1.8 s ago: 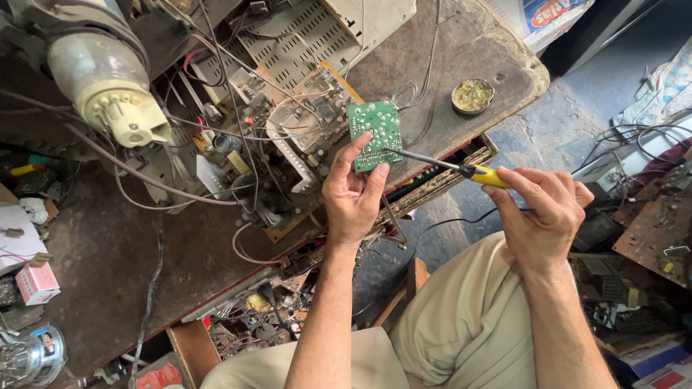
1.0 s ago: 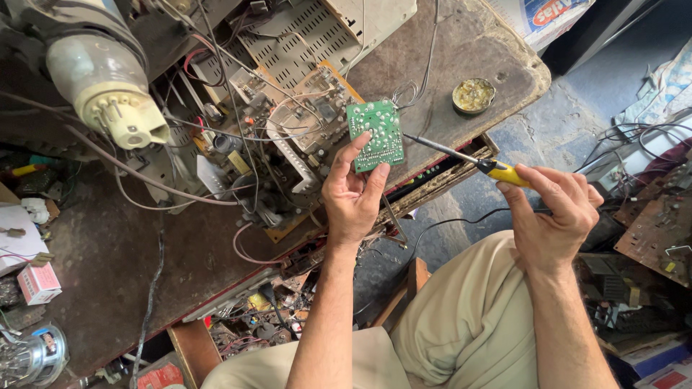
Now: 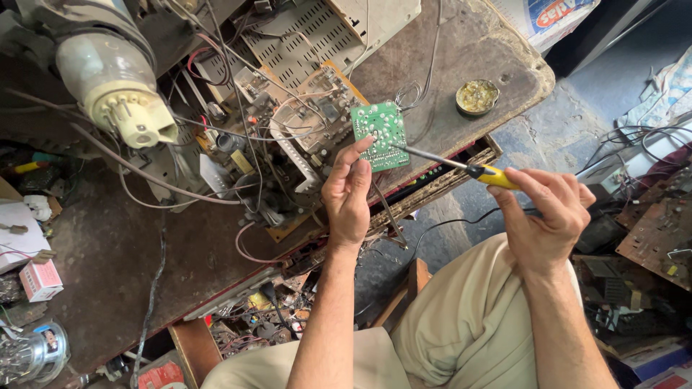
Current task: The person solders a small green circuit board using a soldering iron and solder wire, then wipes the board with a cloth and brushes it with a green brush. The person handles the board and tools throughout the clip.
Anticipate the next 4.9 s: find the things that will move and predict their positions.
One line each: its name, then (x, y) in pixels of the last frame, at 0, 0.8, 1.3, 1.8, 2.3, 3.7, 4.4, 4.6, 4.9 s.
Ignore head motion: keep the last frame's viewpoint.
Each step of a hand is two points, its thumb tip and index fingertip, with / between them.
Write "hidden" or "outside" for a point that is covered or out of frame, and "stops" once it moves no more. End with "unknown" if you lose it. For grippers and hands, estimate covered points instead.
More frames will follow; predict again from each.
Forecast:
yellow-handled soldering iron: (475, 171) (462, 173) (460, 174) (466, 174) (470, 173) (461, 138) (463, 141) stops
left hand: (363, 163)/(367, 142) (365, 166)/(351, 129) (366, 166)/(350, 130) (366, 166)/(351, 130) (364, 166)/(351, 130) (365, 163)/(351, 127) (365, 172)/(357, 137) (367, 173)/(353, 132) (368, 178)/(346, 128)
right hand: (489, 190)/(508, 177) (479, 192)/(495, 173) (478, 192)/(492, 173) (481, 192)/(497, 174) (484, 190)/(502, 175) (436, 182)/(435, 161) stops

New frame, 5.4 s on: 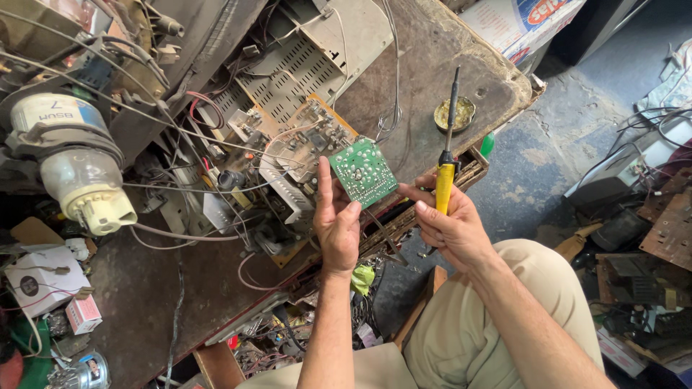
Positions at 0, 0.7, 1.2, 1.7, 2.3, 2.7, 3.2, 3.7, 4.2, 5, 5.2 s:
small green circuit board: (363, 173) (363, 174) (362, 183) (358, 185) (355, 184) (344, 183) (346, 181) (345, 179) stops
yellow-handled soldering iron: (447, 159) (446, 159) (444, 164) (438, 169) (435, 168) (488, 170) (506, 188) (483, 190) (464, 191) (456, 191) (454, 191)
left hand: (356, 207)/(323, 156) (358, 213)/(323, 155) (381, 217)/(323, 169) (380, 206)/(321, 165) (379, 209)/(318, 164) (368, 205)/(307, 167) (372, 206)/(308, 167) (371, 203)/(308, 166) (370, 198)/(307, 164) stops
right hand: (422, 205)/(420, 182) (422, 205)/(420, 182) (421, 210)/(418, 187) (416, 214)/(413, 191) (416, 215)/(413, 191) (479, 200)/(493, 171) (529, 208)/(541, 190) (506, 208)/(521, 193) (488, 208)/(498, 189) (479, 207)/(486, 188) (479, 208)/(486, 187)

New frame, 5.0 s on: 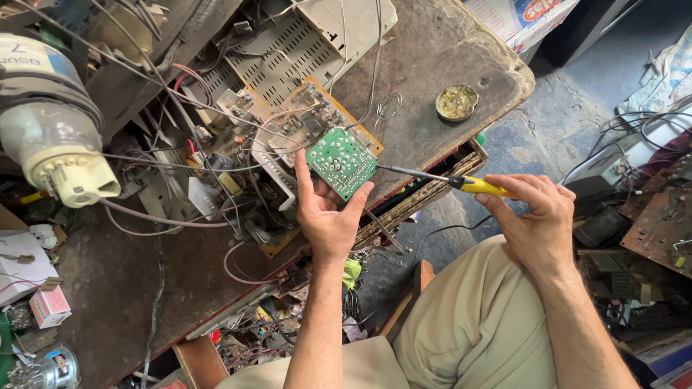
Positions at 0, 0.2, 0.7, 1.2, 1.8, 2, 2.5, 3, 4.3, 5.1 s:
yellow-handled soldering iron: (456, 182) (455, 182) (455, 180) (542, 104) (463, 184) (455, 198) (452, 197) (450, 196) (452, 194) (465, 189)
right hand: (480, 199)/(488, 179) (479, 199)/(487, 179) (478, 199)/(486, 179) (579, 130)/(594, 104) (487, 204)/(501, 187) (479, 219)/(490, 200) (475, 215)/(485, 198) (472, 213)/(482, 195) (474, 211)/(486, 195) (483, 210)/(496, 195)

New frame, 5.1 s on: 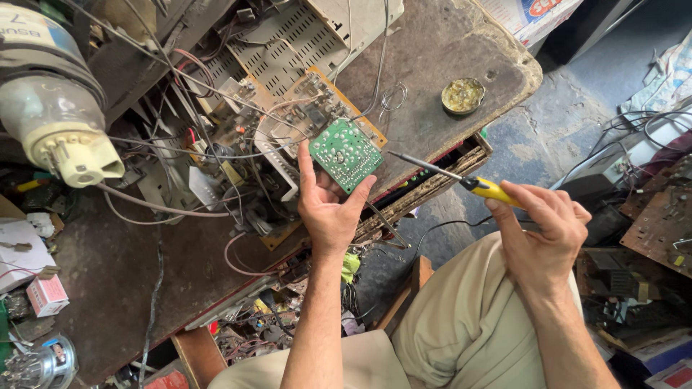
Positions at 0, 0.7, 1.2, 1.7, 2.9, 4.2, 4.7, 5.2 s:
small green circuit board: (345, 155) (345, 154) (345, 154) (346, 154) (381, 154) stops
yellow-handled soldering iron: (469, 183) (457, 187) (456, 187) (475, 178) (484, 176) (472, 199) (470, 198) (465, 198)
left hand: (369, 180)/(305, 140) (368, 179)/(305, 140) (369, 180)/(305, 140) (368, 179)/(305, 140) (360, 173)/(351, 148) stops
right hand: (488, 204)/(501, 189) (480, 205)/(491, 188) (479, 205)/(490, 188) (498, 193)/(507, 179) (510, 190)/(522, 175) (501, 212)/(509, 196) (497, 211)/(507, 196) (492, 212)/(502, 195)

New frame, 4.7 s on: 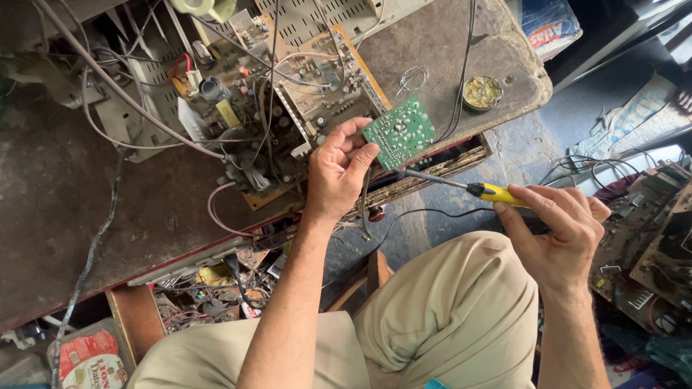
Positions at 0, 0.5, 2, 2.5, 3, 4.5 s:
small green circuit board: (398, 132) (399, 132) (399, 133) (397, 134) (395, 134) (338, 129)
yellow-handled soldering iron: (476, 189) (471, 189) (500, 183) (516, 188) hidden hidden
wooden tool drawer: (383, 191) (383, 191) (383, 191) (383, 191) (383, 191) (385, 222)
left hand: (375, 145)/(371, 122) (375, 146)/(371, 122) (375, 145)/(371, 121) (372, 146)/(369, 118) (373, 144)/(374, 118) (308, 164)/(302, 134)
right hand: (499, 206)/(512, 192) (494, 206)/(508, 191) (524, 194)/(538, 186) (487, 201)/(486, 193) (342, 179)/(342, 169) (394, 287)/(384, 278)

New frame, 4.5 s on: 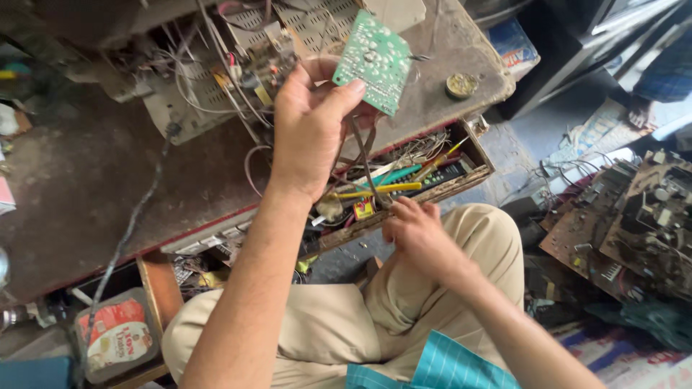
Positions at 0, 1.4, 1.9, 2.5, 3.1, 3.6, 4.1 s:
small green circuit board: (373, 63) (366, 154) (363, 161) (367, 162) stops
translucent yellow screwdriver: hidden (472, 227) (454, 237) (448, 241) (456, 242) stops
wooden tool drawer: (389, 189) (402, 180) stops
left hand: (353, 85)/(347, 71) (391, 190)/(354, 156) (390, 198)/(351, 162) (396, 199)/(354, 161) (395, 198)/(356, 163) stops
right hand: (400, 237)/(392, 229) (429, 208)/(449, 201) (414, 217)/(435, 220) (413, 210)/(430, 217) (417, 215)/(439, 223) stops

